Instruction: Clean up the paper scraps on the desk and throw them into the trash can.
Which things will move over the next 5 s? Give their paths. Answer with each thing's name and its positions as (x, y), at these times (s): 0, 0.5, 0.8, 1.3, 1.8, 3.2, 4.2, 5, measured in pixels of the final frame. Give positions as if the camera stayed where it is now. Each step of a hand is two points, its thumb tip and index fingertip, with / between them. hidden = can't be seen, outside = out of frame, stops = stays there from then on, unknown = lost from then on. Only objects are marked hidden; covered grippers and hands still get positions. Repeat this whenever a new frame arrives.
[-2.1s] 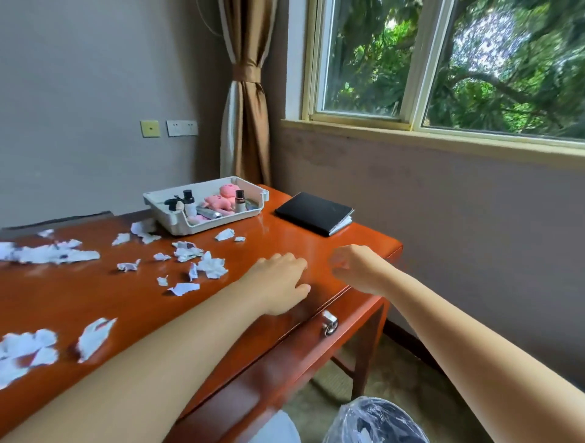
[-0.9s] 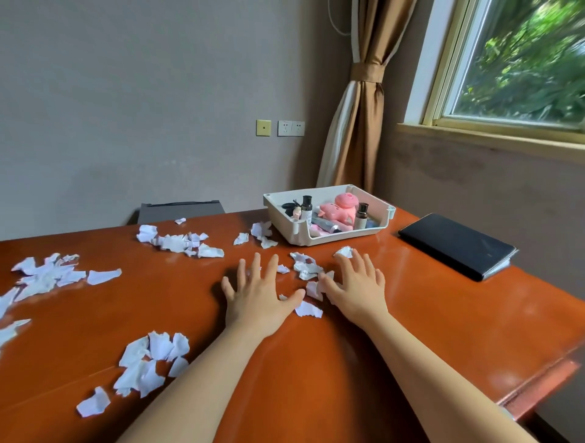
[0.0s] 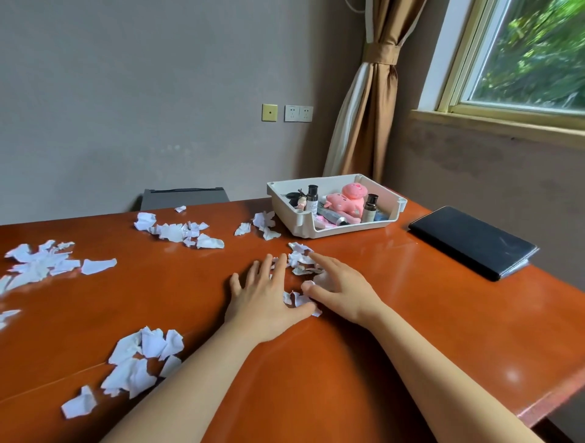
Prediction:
handful of white paper scraps: (297, 263) (299, 263) (295, 268) (304, 262) (303, 274) (295, 275) hidden hidden
handful of white paper scraps: (313, 271) (313, 275) (327, 270) (322, 266) (331, 268) hidden outside hidden
left hand: (315, 296)/(285, 248) (295, 273)/(304, 244) (297, 269)/(297, 251) (311, 263)/(314, 246) (297, 258)/(301, 261) (313, 262)/(296, 288) outside outside
right hand: (302, 282)/(306, 251) (315, 278)/(303, 272) (329, 273)/(327, 281) (320, 268)/(313, 253) (325, 265)/(323, 265) (341, 274)/(351, 284) outside outside

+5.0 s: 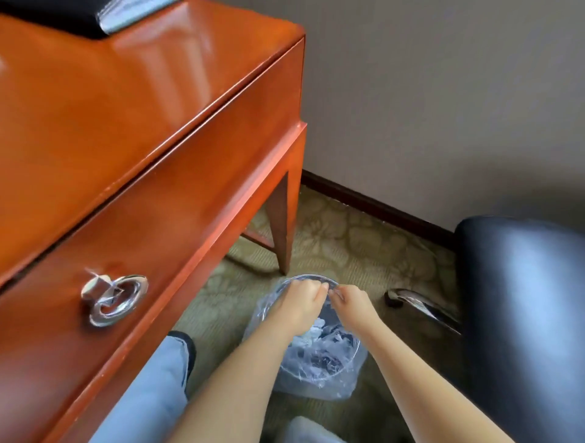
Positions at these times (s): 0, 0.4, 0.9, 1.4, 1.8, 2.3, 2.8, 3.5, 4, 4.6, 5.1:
left hand: (323, 280)/(313, 303) (313, 302)/(316, 289) (322, 272)/(320, 248) (154, 194)/(175, 89) unknown
right hand: (331, 291)/(338, 311) (320, 314)/(324, 301) (339, 273)/(343, 262) (286, 166)/(275, 138) outside unknown

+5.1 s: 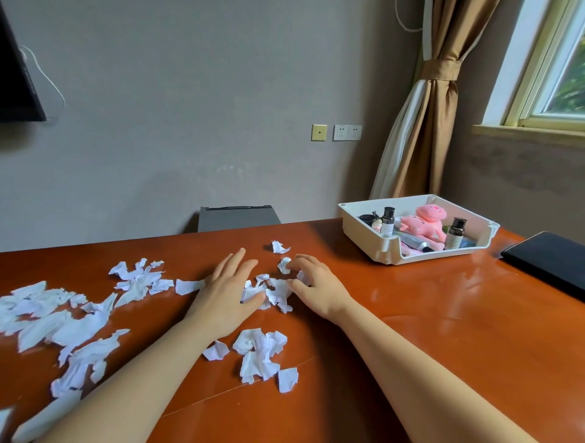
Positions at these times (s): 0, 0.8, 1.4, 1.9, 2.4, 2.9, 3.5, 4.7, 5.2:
handful of white paper scraps: (260, 291) (254, 292) (257, 294) (249, 288) (254, 257) (379, 269) hidden hidden hidden
handful of white paper scraps: (297, 281) (301, 282) (309, 291) hidden hidden hidden hidden hidden hidden
left hand: (266, 288)/(257, 254) (257, 283)/(260, 279) (255, 285)/(267, 275) (246, 285)/(247, 267) (264, 247)/(256, 264) (400, 258)/(398, 287) outside outside outside
right hand: (289, 278)/(284, 266) (294, 276)/(286, 279) (302, 283)/(301, 277) (310, 280)/(306, 283) (325, 260)/(335, 281) (449, 259)/(469, 294) outside outside outside

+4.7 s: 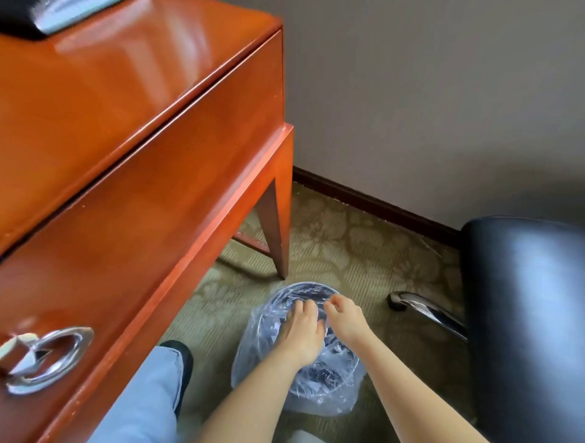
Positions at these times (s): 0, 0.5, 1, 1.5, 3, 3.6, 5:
left hand: (321, 317)/(313, 314) (310, 317)/(301, 288) (281, 256)/(270, 200) unknown
right hand: (329, 304)/(329, 315) (326, 304)/(327, 292) (330, 236)/(328, 215) unknown

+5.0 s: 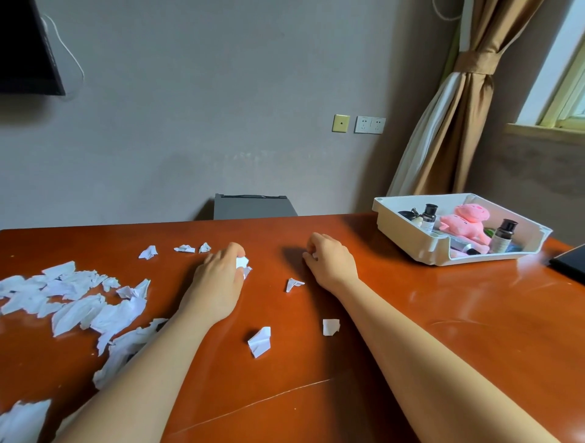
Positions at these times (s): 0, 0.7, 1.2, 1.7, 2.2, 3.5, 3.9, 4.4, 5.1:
handful of white paper scraps: (242, 265) (278, 246) (435, 264) hidden hidden hidden hidden hidden hidden
small bunch of paper scraps: hidden (324, 251) (509, 287) outside outside hidden hidden hidden hidden
left hand: (241, 262)/(243, 249) (287, 231)/(274, 256) (425, 242)/(431, 274) outside outside outside outside outside (417, 441)/(391, 352)
right hand: (306, 250)/(309, 249) (322, 228)/(322, 238) (464, 235)/(455, 256) outside outside outside outside outside (483, 431)/(455, 367)

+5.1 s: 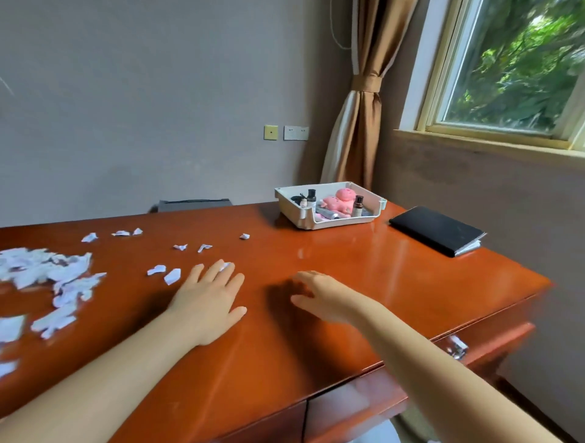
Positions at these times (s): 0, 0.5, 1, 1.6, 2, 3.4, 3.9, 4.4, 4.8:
handful of white paper scraps: (69, 269) (69, 269) (69, 269) (26, 271) (87, 255) (74, 256) (76, 251) (79, 246) (88, 245)
small bunch of paper scraps: (205, 248) (205, 248) (201, 247) (152, 238) (120, 233) (125, 249) (136, 244) hidden hidden
left hand: (250, 301)/(247, 265) (181, 266)/(156, 242) (166, 254)/(154, 233) (125, 260)/(95, 227) (115, 253)/(94, 228) (80, 260)/(73, 248) unknown
right hand: (291, 296)/(289, 273) (213, 269)/(234, 238) (188, 252)/(194, 235) (135, 253)/(141, 233) (119, 235)/(121, 221) (119, 251)/(129, 253) (143, 240)/(134, 247) (138, 238)/(147, 249) (128, 261)/(138, 256)

